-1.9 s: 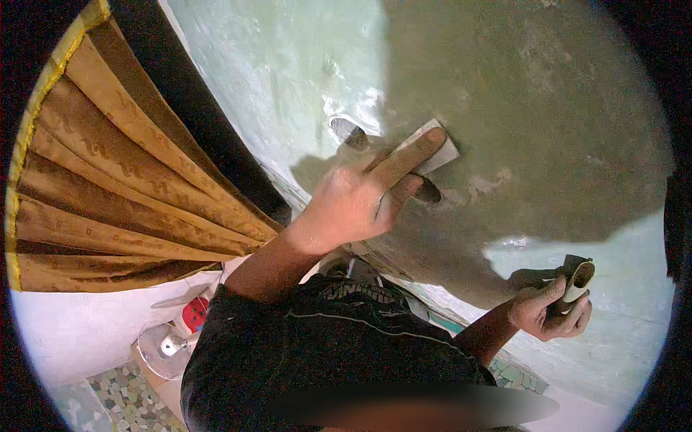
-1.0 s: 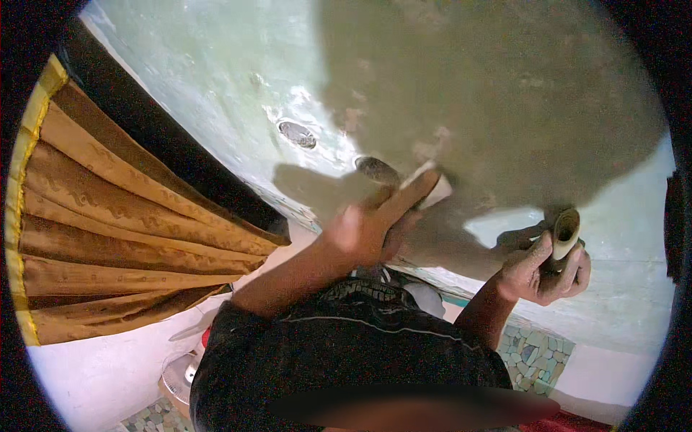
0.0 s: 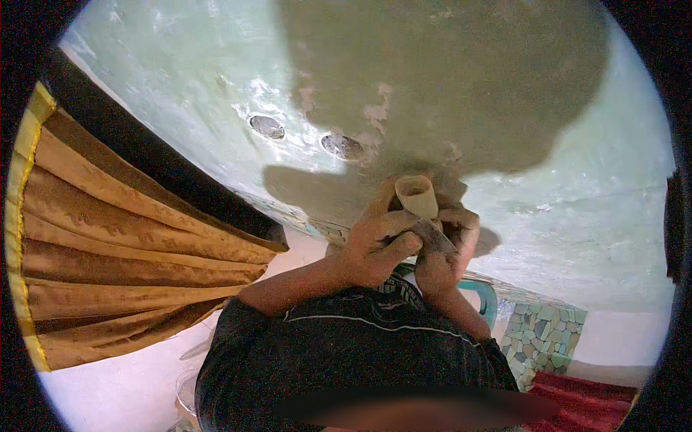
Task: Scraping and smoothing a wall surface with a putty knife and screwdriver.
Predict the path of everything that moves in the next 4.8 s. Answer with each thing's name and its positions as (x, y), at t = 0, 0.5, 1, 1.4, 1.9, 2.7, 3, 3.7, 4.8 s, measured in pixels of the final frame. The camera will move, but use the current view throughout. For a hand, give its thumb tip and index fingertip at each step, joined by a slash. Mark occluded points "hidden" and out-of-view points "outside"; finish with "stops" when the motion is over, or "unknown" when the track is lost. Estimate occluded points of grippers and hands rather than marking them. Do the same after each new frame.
putty knife with black and yellow handle: (430, 234) (426, 207) (522, 216) (556, 216) (552, 224) (552, 223) (553, 223) (557, 231) (557, 223)
rolled sandpaper: (418, 201) (394, 170) hidden hidden hidden hidden hidden hidden hidden
left hand: (415, 236)/(426, 223) (429, 219)/(433, 190) (390, 105)/(397, 56) (401, 117)/(416, 73) (394, 110)/(418, 68) (224, 60)/(205, 45) (329, 120)/(313, 87) (270, 94)/(251, 76) (251, 85)/(238, 71)
right hand: (434, 223)/(444, 214) (422, 234)/(434, 203) (515, 233)/(528, 209) (554, 228)/(568, 206) (550, 236)/(569, 213) (550, 235)/(569, 210) (548, 235)/(569, 215) (553, 235)/(571, 226) (549, 230)/(568, 215)

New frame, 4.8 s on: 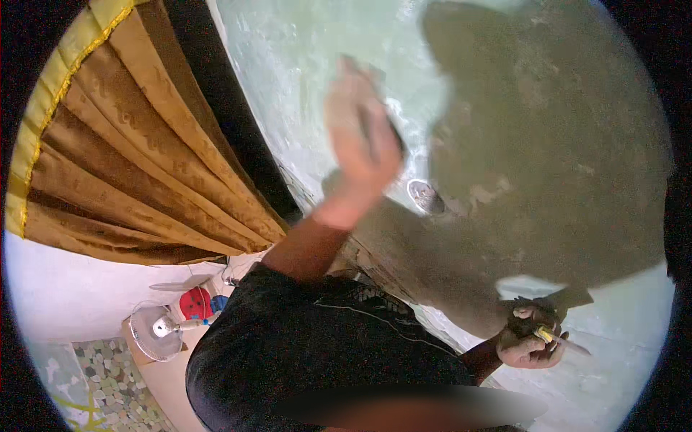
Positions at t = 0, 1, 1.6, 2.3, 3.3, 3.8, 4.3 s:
putty knife with black and yellow handle: (551, 337) (460, 318) (429, 328) (429, 334) (406, 330) (383, 323) (337, 337)
rolled sandpaper: hidden (342, 251) (347, 269) (360, 294) (336, 319) (316, 309) (306, 319)
left hand: (374, 100)/(367, 79) (356, 227)/(366, 216) (359, 253)/(369, 258) (372, 286)/(370, 288) (345, 313)/(343, 311) (321, 303)/(326, 305) (308, 317)/(313, 316)
right hand: (543, 340)/(563, 334) (457, 329)/(462, 318) (428, 331)/(432, 325) (423, 336)/(429, 330) (404, 330)/(408, 324) (383, 322)/(386, 316) (342, 340)/(342, 331)

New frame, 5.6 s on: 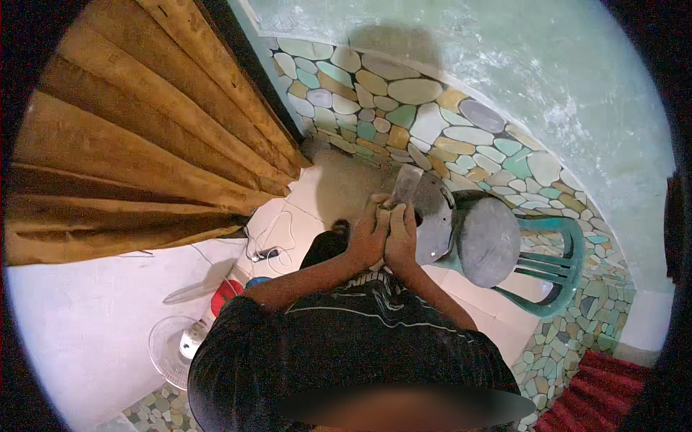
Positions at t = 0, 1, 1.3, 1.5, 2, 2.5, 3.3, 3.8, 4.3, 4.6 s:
putty knife with black and yellow handle: (398, 201) (354, 101) (372, 96) (378, 90) (379, 86) (383, 92) (386, 89) (389, 93) (387, 90) (389, 98)
left hand: (389, 213)/(390, 203) (346, 102)/(348, 112) (364, 105)/(366, 106) (368, 104)/(370, 101) (367, 104)/(370, 99) (371, 99)/(372, 100) (369, 106)/(372, 103) (371, 108)/(374, 102) (371, 103)/(374, 97) (374, 116)/(375, 108)
right hand: (401, 207)/(390, 204) (350, 98)/(346, 98) (371, 94)/(361, 101) (376, 90)/(364, 98) (377, 79)/(367, 87) (382, 86)/(370, 98) (380, 84)/(373, 90) (378, 90)/(376, 93) (371, 94)/(382, 86) (369, 100)/(381, 94)

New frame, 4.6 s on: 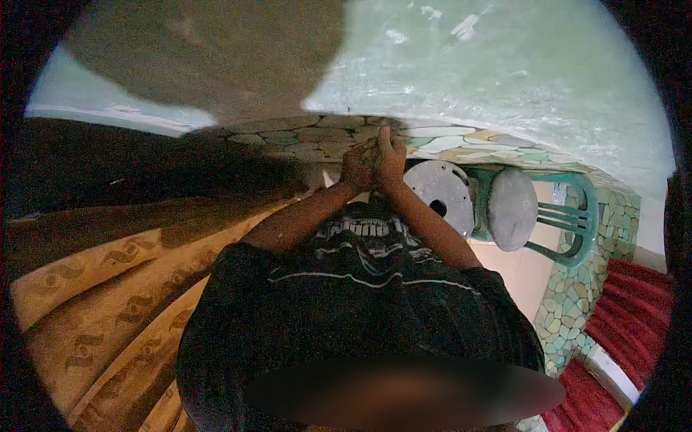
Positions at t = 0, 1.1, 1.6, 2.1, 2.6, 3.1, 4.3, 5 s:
right hand: (372, 143)/(380, 126) (382, 130)/(372, 134) (379, 128)/(376, 126) (369, 145)/(377, 128) (377, 132)/(370, 135) (377, 134)/(375, 135) (379, 126)/(370, 130) (373, 130)/(367, 131)

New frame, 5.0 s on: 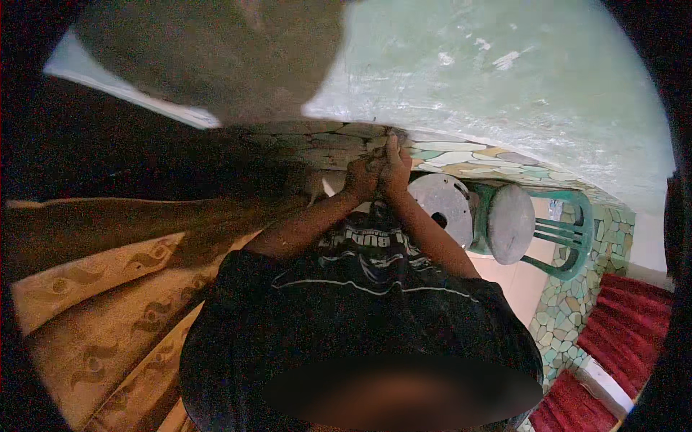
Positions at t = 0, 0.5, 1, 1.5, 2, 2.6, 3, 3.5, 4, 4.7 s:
putty knife with black and yellow handle: (398, 137) (395, 138) (399, 138) (401, 131) (405, 136) (394, 137) (386, 137) (382, 135) stops
left hand: (382, 168)/(380, 152) (382, 164)/(381, 152) (388, 167)/(385, 155) (389, 171)/(387, 154) (386, 172)/(385, 158) (382, 169)/(383, 153) (376, 167)/(375, 150) (375, 168)/(375, 153) (372, 170)/(372, 153) (366, 165)/(367, 151)
right hand: (388, 141)/(380, 142) (390, 137)/(378, 144) (390, 144)/(387, 146) (394, 139)/(386, 139) (388, 145)/(389, 139) (393, 141)/(380, 147) (382, 138)/(372, 140) (378, 135)/(369, 146) (372, 138)/(366, 141) (370, 136)/(362, 138)

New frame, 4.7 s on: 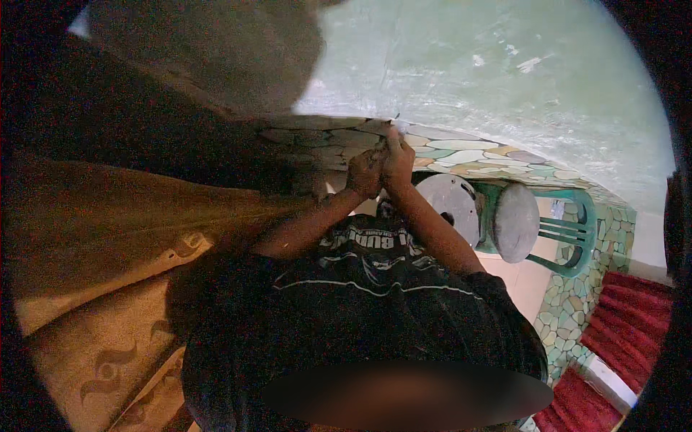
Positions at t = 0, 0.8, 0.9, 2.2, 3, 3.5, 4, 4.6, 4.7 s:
putty knife with black and yellow handle: (398, 130) (403, 131) (401, 129) (394, 133) (392, 136) (391, 127) (389, 143) (378, 144) (379, 136)
left hand: (382, 161)/(383, 148) (389, 155)/(380, 136) (385, 156)/(376, 139) (384, 161)/(382, 153) (380, 160)/(380, 152) (378, 173)/(370, 168) (377, 166)/(377, 162) (381, 173)/(371, 160) (380, 167)/(370, 159)
right hand: (390, 133)/(380, 135) (394, 132)/(389, 136) (392, 130)/(386, 135) (386, 133)/(378, 137) (375, 142)/(381, 140) (380, 133)/(371, 140) (380, 145)/(373, 151) (372, 145)/(371, 141) (366, 148)/(368, 140)

